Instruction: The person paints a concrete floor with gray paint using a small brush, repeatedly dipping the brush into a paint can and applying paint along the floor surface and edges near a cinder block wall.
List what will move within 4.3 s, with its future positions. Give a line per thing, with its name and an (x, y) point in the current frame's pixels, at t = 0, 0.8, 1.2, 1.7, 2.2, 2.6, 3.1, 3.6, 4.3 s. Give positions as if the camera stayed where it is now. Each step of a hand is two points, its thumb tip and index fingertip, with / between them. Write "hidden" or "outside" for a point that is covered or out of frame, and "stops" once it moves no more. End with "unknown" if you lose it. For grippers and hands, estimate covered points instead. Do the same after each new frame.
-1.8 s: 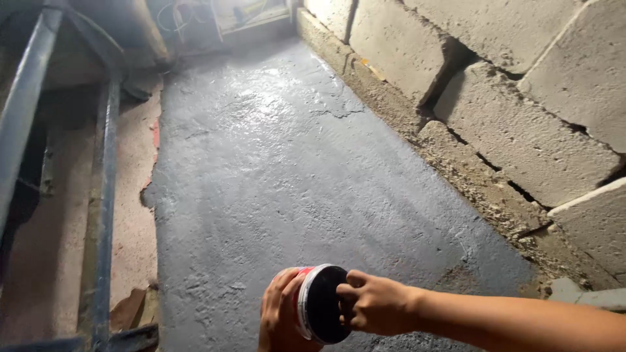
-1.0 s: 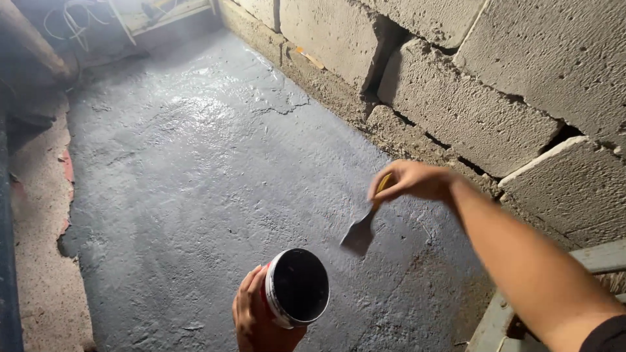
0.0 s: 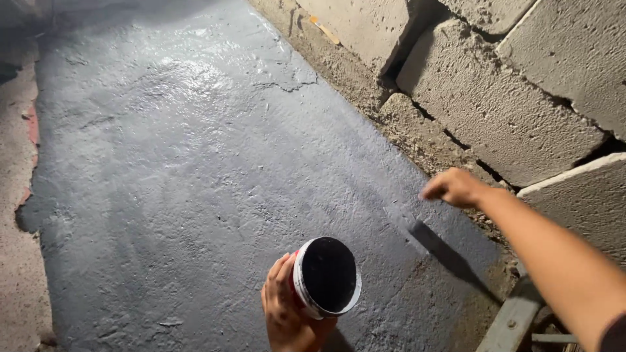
red and white paint can: (324, 279) (323, 290) (322, 286) (318, 289) (312, 287) (318, 292) (317, 295) stops
small paintbrush with yellow handle: (417, 208) (412, 209) (411, 215) (386, 169) (448, 253) (375, 207) (371, 201) (443, 265) (415, 230)
left hand: (337, 300)/(291, 256) (337, 314)/(290, 265) (342, 311)/(289, 262) (337, 312)/(285, 265) (328, 309)/(276, 265) (332, 317)/(285, 269) (331, 317)/(283, 272) (338, 325)/(288, 275) (333, 325)/(285, 274)
right hand: (439, 199)/(423, 201) (426, 204)/(413, 207) (430, 210)/(415, 212) (400, 170)/(392, 170) (460, 238)/(449, 242) (390, 205)/(387, 208) (381, 196)/(372, 197) (457, 247)/(442, 252) (432, 225)/(418, 226)

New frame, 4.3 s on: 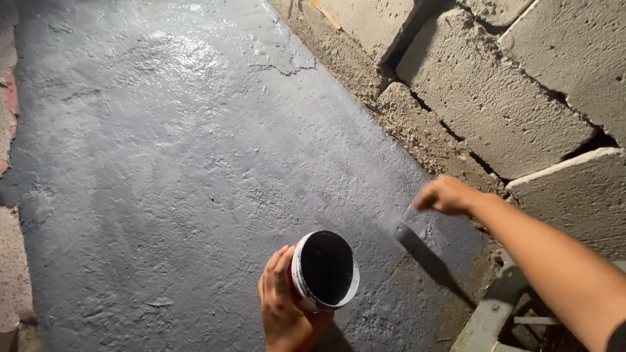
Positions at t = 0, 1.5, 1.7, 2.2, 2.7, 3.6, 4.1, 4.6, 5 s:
red and white paint can: (323, 272) (350, 294) (356, 291) (363, 290) (339, 267) (385, 233) (384, 220) (385, 218) (389, 222)
small paintbrush with yellow handle: (410, 214) (412, 264) (441, 239) (427, 225) (414, 213) (464, 195) (458, 186) (458, 194) (466, 190)
left hand: (335, 299)/(290, 249) (346, 290)/(317, 259) (361, 312)/(325, 258) (379, 313)/(341, 261) (335, 276)/(313, 243) (382, 241)/(357, 208) (389, 237)/(360, 196) (392, 228)/(361, 192) (395, 239)/(365, 196)
right hand: (427, 209)/(413, 210) (420, 269)/(413, 265) (459, 240)/(453, 240) (374, 310)/(382, 321) (437, 206)/(428, 208) (471, 194)/(477, 193) (461, 188)/(466, 186) (462, 190)/(471, 189) (471, 188)/(469, 188)

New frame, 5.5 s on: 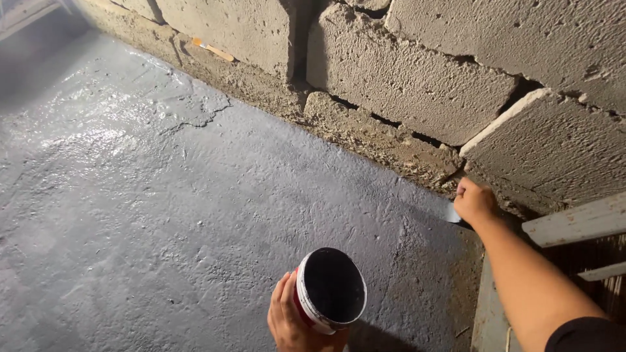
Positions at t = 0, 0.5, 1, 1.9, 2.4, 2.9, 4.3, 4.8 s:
red and white paint can: (329, 290) (335, 296) (309, 298) (289, 311) (312, 310) (328, 300) (333, 301) (332, 306)
small paintbrush with yellow handle: (456, 207) (406, 195) (356, 207) (309, 260) (425, 188) (451, 212) (424, 189) (431, 202)
left hand: (350, 307)/(292, 276) (354, 311)/(297, 277) (330, 313)/(272, 282) (308, 316)/(248, 302) (327, 317)/(274, 293) (345, 308)/(290, 283) (349, 312)/(295, 284) (347, 315)/(294, 288)
right hand: (461, 190)/(460, 190) (409, 190)/(414, 186) (369, 190)/(365, 190) (314, 218)/(315, 229) (430, 177)/(440, 172) (461, 197)/(467, 193) (435, 182)/(446, 179) (437, 199)/(433, 193)

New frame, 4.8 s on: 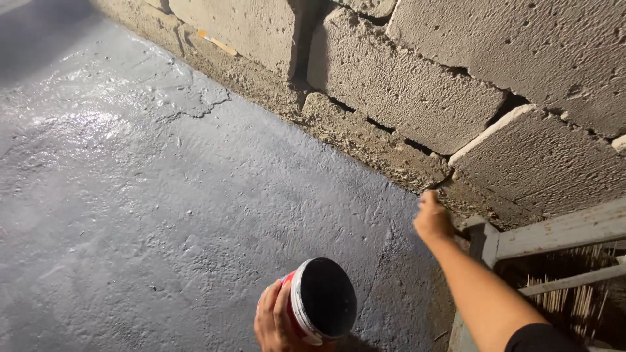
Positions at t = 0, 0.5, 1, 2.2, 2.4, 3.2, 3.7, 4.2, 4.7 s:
red and white paint can: (321, 300) (325, 303) (331, 311) (340, 322) (339, 320) (340, 319) (338, 320) (349, 324) (358, 331)
small paintbrush with yellow handle: (422, 206) (457, 226) (400, 202) (382, 191) (400, 201) hidden hidden (403, 206) (425, 224)
left hand: (334, 310)/(284, 280) (339, 316)/(289, 284) (344, 321)/(295, 291) (339, 330)/(301, 300) (342, 334)/(300, 301) (320, 316)/(300, 300) (316, 320)/(298, 304) (344, 335)/(308, 306) (364, 349)/(318, 309)
right hand: (428, 204)/(425, 197) (473, 211)/(479, 203) (413, 192)/(419, 190) (385, 180)/(391, 177) (415, 191)/(419, 187) (464, 223)/(471, 211) (445, 217)/(450, 201) (415, 198)/(418, 200) (432, 223)/(430, 216)

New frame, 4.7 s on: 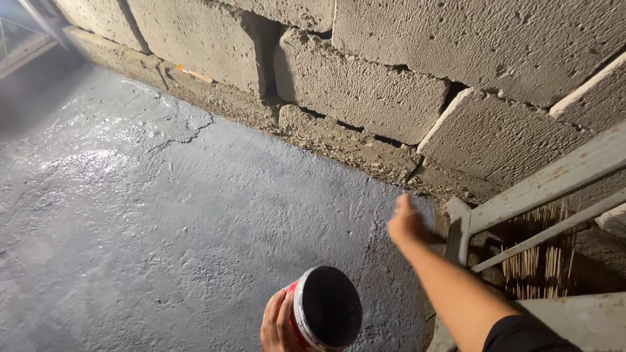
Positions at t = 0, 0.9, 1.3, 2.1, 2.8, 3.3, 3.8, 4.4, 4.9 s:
red and white paint can: (325, 309) (327, 312) (332, 309) (330, 306) outside outside outside outside outside
small paintbrush with yellow handle: (396, 212) (380, 217) (375, 214) (366, 209) (363, 242) outside outside (340, 335) (400, 236)
left hand: (333, 324)/(288, 294) (327, 327)/(289, 296) (331, 322)/(294, 292) (337, 324)/(294, 293) outside outside outside outside outside
right hand: (402, 210)/(400, 204) (388, 214)/(386, 210) (409, 218)/(407, 211) (367, 213)/(369, 208) (373, 233)/(381, 231) outside outside (370, 307)/(364, 315) (408, 227)/(422, 222)

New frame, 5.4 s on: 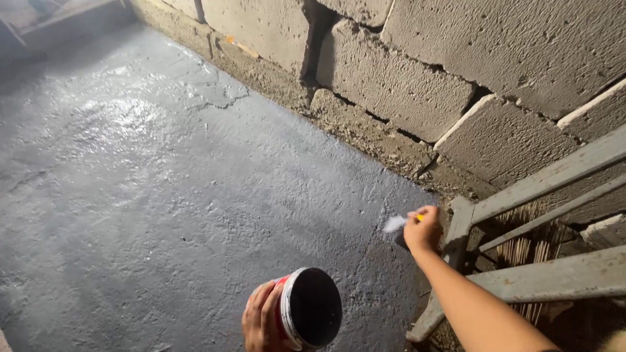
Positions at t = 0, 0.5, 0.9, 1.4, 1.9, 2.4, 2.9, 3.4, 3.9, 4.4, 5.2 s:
red and white paint can: (308, 308) (317, 296) (315, 290) (318, 296) (324, 295) (325, 295) (325, 292) (324, 294) (324, 296) (319, 295) (319, 298)
small paintbrush with yellow handle: (404, 222) (392, 216) (388, 216) (393, 224) (383, 228) hidden hidden hidden hidden (398, 226) hidden
left hand: (310, 317)/(276, 285) (326, 312)/(289, 270) (326, 309)/(285, 271) (328, 310)/(289, 272) (327, 308)/(294, 272) (308, 297)/(292, 274) (305, 290)/(293, 271) (302, 288)/(292, 272) (307, 294)/(292, 273) (306, 299)/(286, 275) (308, 303)/(285, 277)
right hand: (414, 215)/(421, 212) (402, 216)/(409, 213) (404, 217)/(410, 212) (402, 217)/(406, 210) (396, 224)/(402, 219) (407, 224)/(407, 216) (413, 221)/(411, 223) (418, 232)/(418, 223) (420, 237)/(421, 230) (408, 223)/(415, 222) (423, 235)/(423, 227)

